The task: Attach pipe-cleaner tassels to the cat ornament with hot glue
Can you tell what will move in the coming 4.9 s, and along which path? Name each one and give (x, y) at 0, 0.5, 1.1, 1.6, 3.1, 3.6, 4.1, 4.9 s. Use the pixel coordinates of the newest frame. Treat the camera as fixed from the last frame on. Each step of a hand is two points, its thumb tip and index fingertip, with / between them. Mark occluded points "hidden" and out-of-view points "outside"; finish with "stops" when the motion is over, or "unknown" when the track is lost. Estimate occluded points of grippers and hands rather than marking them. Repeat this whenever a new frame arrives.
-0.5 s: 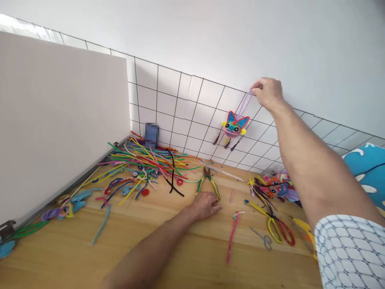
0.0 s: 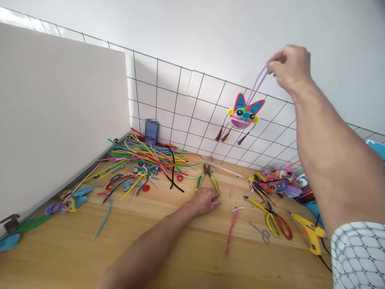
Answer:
colorful cat ornament with purple loop and tassels: (243, 115) (230, 121) (230, 122) (230, 123) (204, 161) (204, 161) (209, 164) (226, 162)
left hand: (219, 203)/(216, 201) (219, 203)/(216, 200) (218, 202)/(215, 201) (217, 201)/(216, 201) (217, 200)/(216, 200) (216, 199)/(216, 201) (204, 161)/(204, 162) (236, 143)/(232, 148)
right hand: (268, 68)/(264, 66) (245, 87)/(243, 85) (246, 86)/(246, 82) (247, 87)/(243, 86) (233, 134)/(233, 135) (205, 175)/(200, 170) (214, 140)/(213, 145) (237, 128)/(235, 136)

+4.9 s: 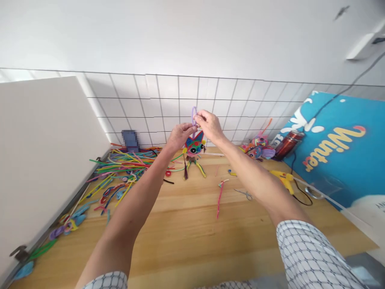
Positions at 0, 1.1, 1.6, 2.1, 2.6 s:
colorful cat ornament with purple loop and tassels: (194, 146) (195, 148) (192, 122) (191, 116) (191, 116)
yellow hot glue gun: (285, 179) (282, 175) (236, 106) (209, 78) (207, 79)
left hand: (197, 128)/(196, 132) (200, 128)/(198, 133) (194, 101)/(194, 105) (192, 95)/(191, 98) (192, 95)/(190, 98)
right hand: (192, 114)/(195, 122) (276, 177)/(288, 180) (229, 116)/(229, 114) (202, 87)/(204, 85) (201, 88)/(203, 84)

